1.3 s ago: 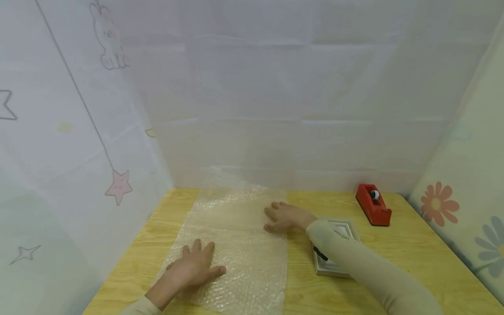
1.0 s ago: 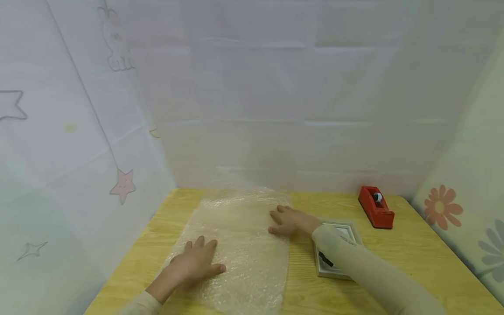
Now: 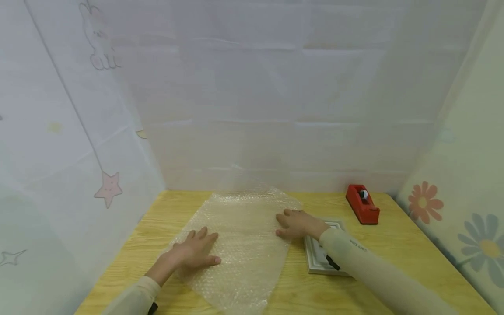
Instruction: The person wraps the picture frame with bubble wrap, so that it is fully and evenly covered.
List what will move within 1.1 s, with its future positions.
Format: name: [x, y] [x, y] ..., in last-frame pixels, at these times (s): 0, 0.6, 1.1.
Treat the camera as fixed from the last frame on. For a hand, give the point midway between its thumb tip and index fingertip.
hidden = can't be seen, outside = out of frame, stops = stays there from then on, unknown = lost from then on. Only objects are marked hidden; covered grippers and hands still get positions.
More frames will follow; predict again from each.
left hand: [212, 246] [214, 230] [249, 218]
right hand: [270, 224] [273, 214] [287, 207]

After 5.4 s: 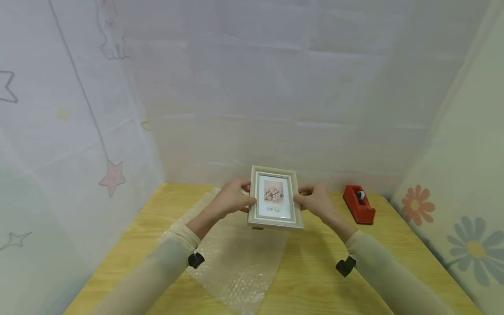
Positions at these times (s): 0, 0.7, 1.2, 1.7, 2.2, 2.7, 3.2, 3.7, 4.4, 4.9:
white picture frame: [274, 196] [244, 202] [240, 208] [237, 213] [235, 217] stops
left hand: [251, 196] [220, 204] [214, 210] [212, 215] [212, 221] [211, 216] [212, 218] [209, 216] [207, 227] [208, 228]
right hand: [289, 196] [256, 200] [252, 207] [248, 213] [247, 214] [247, 215] [248, 215] [269, 203] [290, 210] [284, 208]

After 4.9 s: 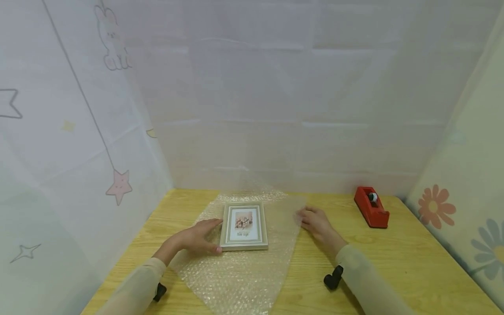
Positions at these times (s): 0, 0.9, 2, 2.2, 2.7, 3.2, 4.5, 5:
clear bubble wrap sheet: [240, 258] [246, 256] [251, 259] stops
white picture frame: [244, 225] [252, 225] [263, 227] stops
left hand: [215, 234] [224, 234] [239, 235] [239, 235] [240, 235] [240, 236] [240, 236] [238, 229]
right hand: [293, 212] [284, 201] [259, 210] [257, 213] [252, 217] [247, 222] [253, 225] [253, 224]

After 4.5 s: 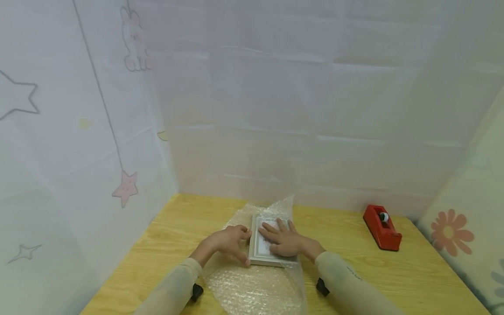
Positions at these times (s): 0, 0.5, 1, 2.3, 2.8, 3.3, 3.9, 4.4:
clear bubble wrap sheet: [255, 271] [254, 272] [252, 270] [256, 271] [262, 270] [267, 270] [271, 270] [274, 269]
left hand: [245, 247] [242, 240] [217, 224] [203, 236] [213, 229] [223, 225] [244, 223] [259, 226]

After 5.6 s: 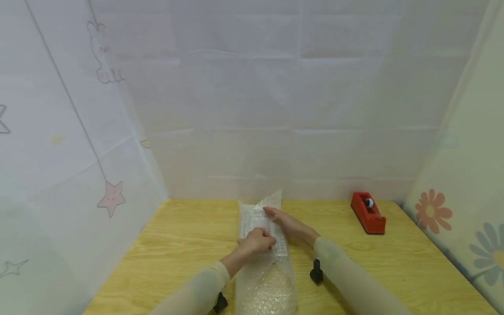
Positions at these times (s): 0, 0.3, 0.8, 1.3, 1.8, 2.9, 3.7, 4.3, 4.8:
left hand: [266, 244] [271, 241] [272, 254] [279, 263] [276, 260] unknown
right hand: [262, 214] [262, 215] [260, 219] [261, 220] [261, 220] [264, 215] [287, 260] [283, 294] outside

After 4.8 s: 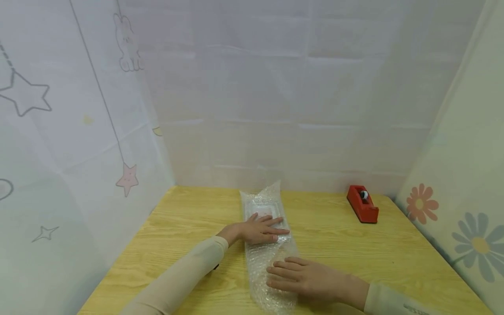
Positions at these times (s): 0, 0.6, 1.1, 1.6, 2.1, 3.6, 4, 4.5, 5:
clear bubble wrap sheet: [269, 249] [269, 248] [268, 245] [264, 225] [264, 223] [274, 220] stops
right hand: [274, 289] [269, 288] [271, 276] [276, 241] [275, 233] [281, 207] [281, 200] [281, 191] [280, 195]

